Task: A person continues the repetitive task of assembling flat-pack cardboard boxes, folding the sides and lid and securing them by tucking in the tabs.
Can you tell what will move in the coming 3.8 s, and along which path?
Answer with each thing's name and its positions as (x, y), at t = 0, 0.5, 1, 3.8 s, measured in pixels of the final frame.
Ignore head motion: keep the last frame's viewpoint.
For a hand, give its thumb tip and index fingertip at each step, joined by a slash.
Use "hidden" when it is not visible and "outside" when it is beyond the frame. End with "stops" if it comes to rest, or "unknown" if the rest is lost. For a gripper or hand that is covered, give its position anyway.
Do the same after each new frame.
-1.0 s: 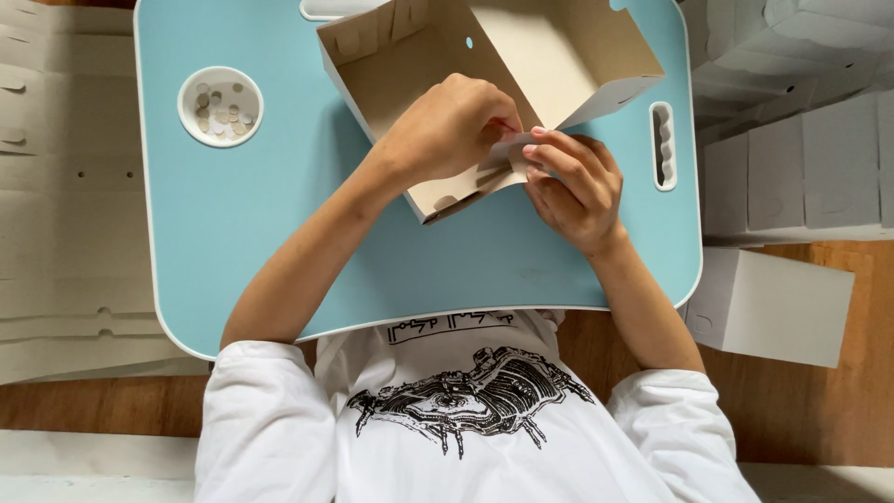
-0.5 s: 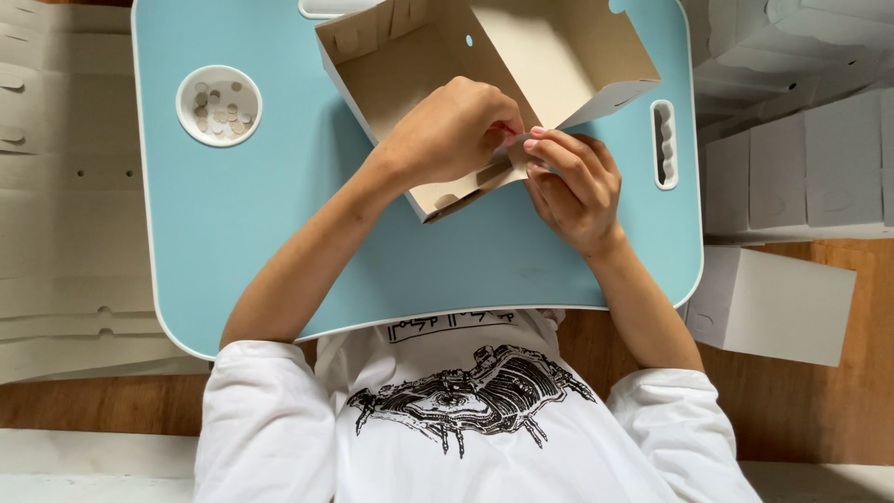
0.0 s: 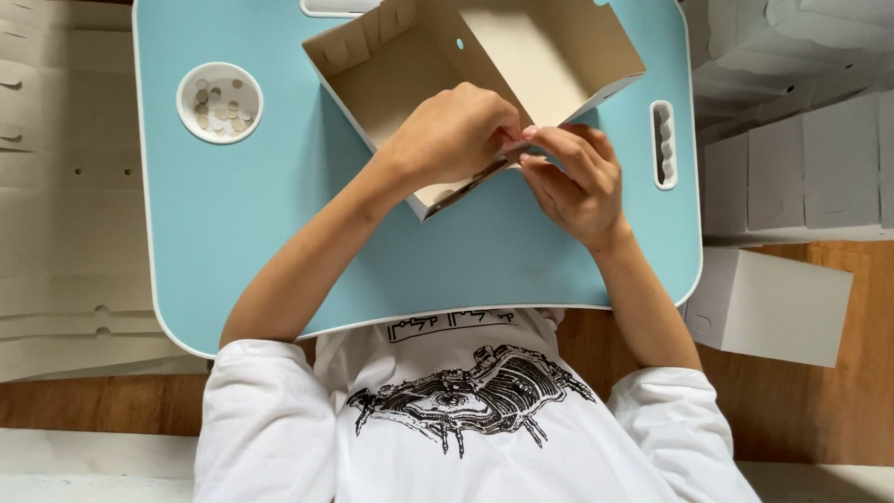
white cardboard box with brown interior: (471, 77) (477, 95) (497, 152) (512, 66)
left hand: (499, 134)/(506, 155) (543, 195)/(518, 190) (526, 150)/(550, 49) (356, 43)/outside
right hand: (527, 156)/(529, 161) (547, 159)/(598, 88) (625, 109)/(605, 59) unknown

